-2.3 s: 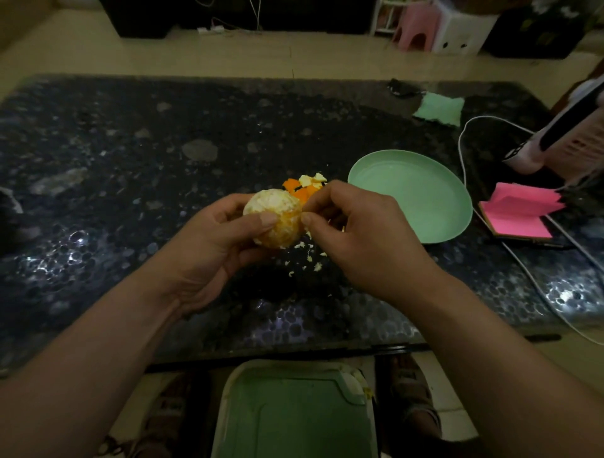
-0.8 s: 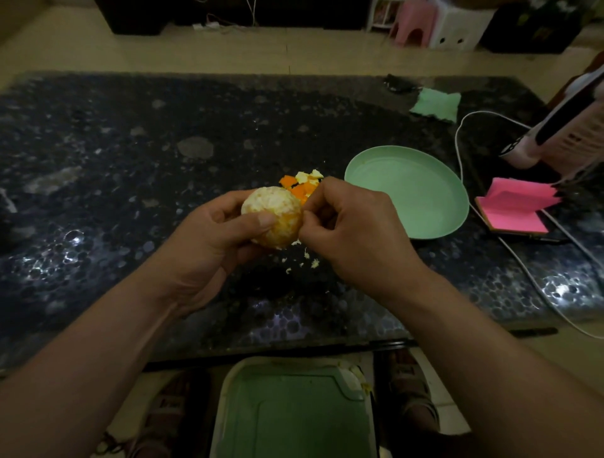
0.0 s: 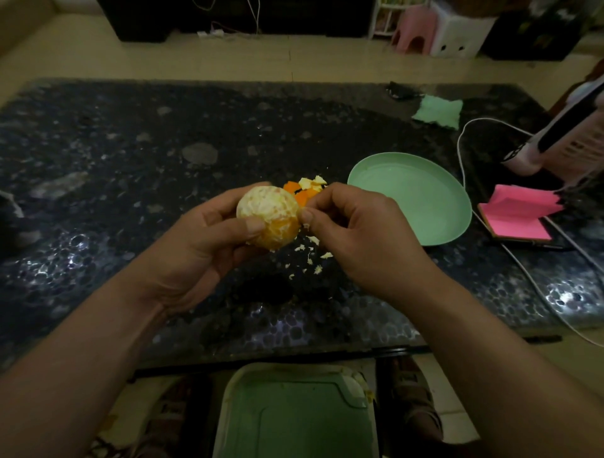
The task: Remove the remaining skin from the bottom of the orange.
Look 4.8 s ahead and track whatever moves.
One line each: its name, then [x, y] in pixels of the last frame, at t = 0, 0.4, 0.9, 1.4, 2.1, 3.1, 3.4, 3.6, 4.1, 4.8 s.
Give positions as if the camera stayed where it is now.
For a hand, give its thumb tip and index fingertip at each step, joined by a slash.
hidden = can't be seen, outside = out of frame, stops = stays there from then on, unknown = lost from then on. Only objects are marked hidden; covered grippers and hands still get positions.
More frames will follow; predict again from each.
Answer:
peeled orange: [268, 217] [270, 223] [268, 234] [272, 224] [271, 226] [269, 231] [263, 233] [259, 229] [267, 222] [274, 221]
left hand: [255, 225]/[270, 193] [259, 222]/[275, 204] [271, 233]/[276, 218] [267, 227]/[279, 206] [266, 230]/[273, 203] [260, 225]/[276, 222] [246, 222]/[275, 224] [241, 217]/[284, 228] [251, 209]/[275, 207] [258, 210]/[279, 208]
right hand: [306, 214]/[308, 222] [305, 221]/[307, 221] [301, 233]/[305, 238] [310, 228]/[314, 234] [306, 228]/[306, 234] [327, 226]/[330, 244] [318, 242]/[320, 245] [310, 231]/[314, 236] [295, 217]/[302, 234] [308, 223]/[309, 236]

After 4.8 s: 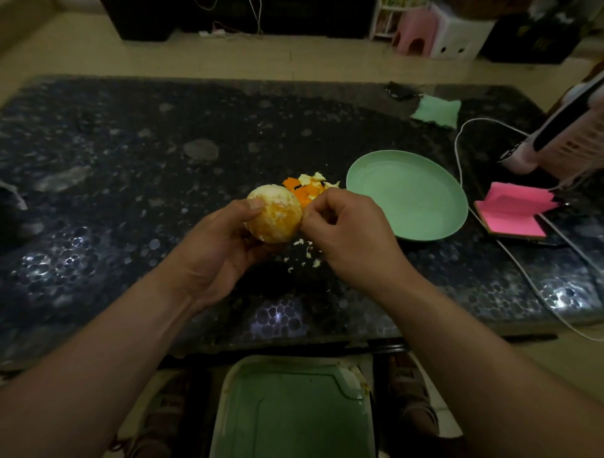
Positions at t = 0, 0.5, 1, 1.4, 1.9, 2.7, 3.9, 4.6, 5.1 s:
peeled orange: [274, 213] [274, 213] [274, 207] [271, 206] [275, 207] [253, 205] [271, 211] [263, 204] [267, 204]
left hand: [259, 202]/[279, 201] [263, 206]/[276, 193] [256, 200]/[279, 190] [256, 201]/[277, 190] [257, 199]/[281, 193] [229, 192]/[266, 196] [258, 205]/[278, 195] [244, 195]/[265, 189] [248, 195]/[269, 191]
right hand: [307, 216]/[308, 228] [304, 218]/[305, 227] [309, 211]/[310, 222] [304, 208]/[306, 221] [308, 216]/[312, 222] [312, 220]/[315, 224] [301, 216]/[303, 223] [297, 208]/[296, 213] [298, 211]/[297, 217]

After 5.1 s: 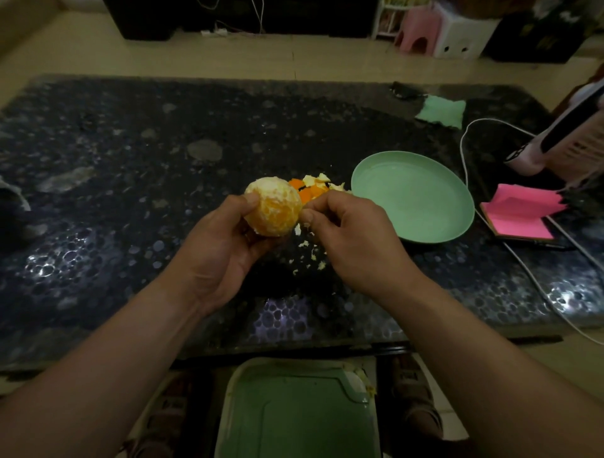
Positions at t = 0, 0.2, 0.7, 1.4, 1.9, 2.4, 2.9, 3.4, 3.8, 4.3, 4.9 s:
peeled orange: [273, 206] [271, 206] [271, 206] [275, 208] [268, 204] [277, 210] [266, 205] [263, 217] [274, 222] [280, 226] [279, 226]
left hand: [253, 197]/[274, 193] [252, 197]/[273, 192] [251, 197]/[273, 192] [255, 198]/[283, 194] [244, 194]/[275, 194] [258, 200]/[278, 196] [243, 194]/[281, 196] [245, 205]/[263, 209] [265, 213]/[275, 209] [285, 218]/[274, 207] [299, 227]/[276, 204]
right hand: [304, 214]/[303, 220] [301, 215]/[301, 220] [302, 214]/[302, 218] [308, 213]/[313, 220] [308, 205]/[304, 212] [310, 213]/[315, 225] [318, 208]/[320, 229] [319, 229]/[334, 251] [325, 230]/[322, 227] [305, 224]/[306, 227] [311, 228]/[314, 237]

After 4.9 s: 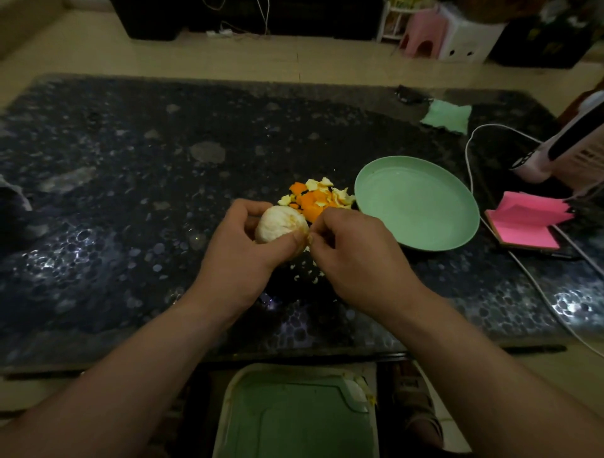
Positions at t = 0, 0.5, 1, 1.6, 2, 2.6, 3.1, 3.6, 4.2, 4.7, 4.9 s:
peeled orange: [281, 232] [277, 226] [276, 228] [277, 224] [274, 222] [274, 227] [275, 228] [279, 223] [274, 219] stops
left hand: [301, 234]/[278, 209] [289, 227]/[271, 204] [294, 233]/[269, 203] [278, 218]/[272, 201] [267, 216]/[276, 207] [268, 219]/[275, 209] [279, 223]/[273, 208] [277, 217]/[277, 202] [257, 210]/[279, 202] [265, 212]/[277, 200] [270, 215]/[276, 197]
right hand: [313, 235]/[316, 244] [305, 230]/[306, 232] [307, 233]/[312, 241] [313, 228]/[317, 236] [327, 218]/[320, 224] [320, 221]/[317, 224] [305, 232]/[304, 234] [305, 230]/[318, 236] [319, 223]/[323, 231] [307, 224]/[307, 221] [309, 222]/[307, 224]

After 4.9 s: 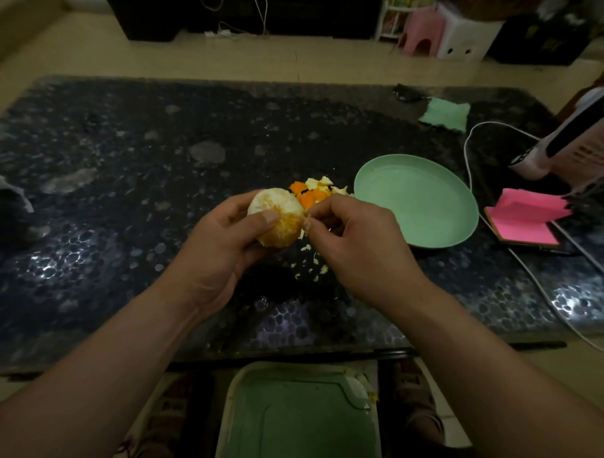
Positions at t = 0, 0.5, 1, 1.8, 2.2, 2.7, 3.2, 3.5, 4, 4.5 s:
peeled orange: [276, 217] [282, 219] [282, 216] [269, 213] [277, 220] [276, 208] [279, 207] [274, 200] [276, 204] [275, 197]
left hand: [270, 213]/[276, 196] [290, 221]/[280, 196] [280, 212]/[280, 202] [247, 198]/[280, 201] [262, 205]/[282, 201] [262, 200]/[281, 195] [265, 200]/[284, 195] [255, 194]/[282, 187] [268, 199]/[274, 188] [250, 186]/[282, 180]
right hand: [309, 220]/[307, 222] [317, 215]/[322, 227] [319, 211]/[322, 223] [324, 201]/[317, 217] [325, 213]/[322, 212] [307, 209]/[310, 213] [316, 201]/[315, 209] [313, 202]/[307, 198] [315, 207]/[316, 215] [325, 195]/[324, 207]

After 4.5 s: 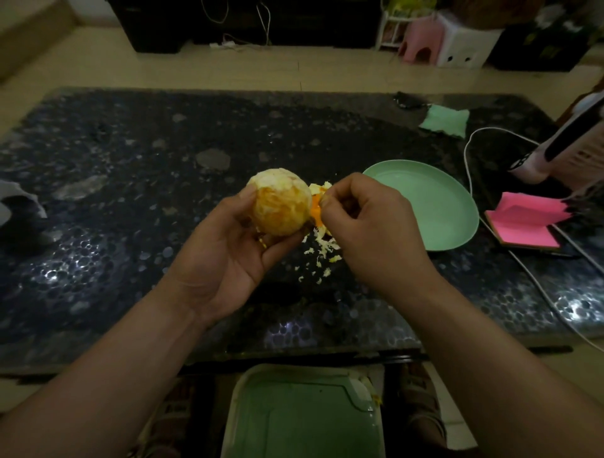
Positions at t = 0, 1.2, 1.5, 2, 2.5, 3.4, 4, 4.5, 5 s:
peeled orange: [279, 201] [279, 218] [285, 212] [292, 212] [288, 209] [280, 213] [286, 213] [264, 225] [284, 228]
left hand: [256, 191]/[286, 185] [260, 200]/[295, 220] [266, 195]/[293, 206] [280, 201]/[297, 197] [269, 194]/[301, 200] [266, 197]/[293, 213] [273, 198]/[300, 208] [263, 210]/[266, 217] [283, 223]/[291, 218]
right hand: [328, 199]/[327, 211] [323, 226]/[323, 222] [310, 221]/[313, 227] [324, 221]/[324, 226] [324, 217]/[325, 223] [319, 221]/[318, 226] [318, 220]/[321, 224] [342, 235]/[334, 241] [330, 221]/[327, 213]

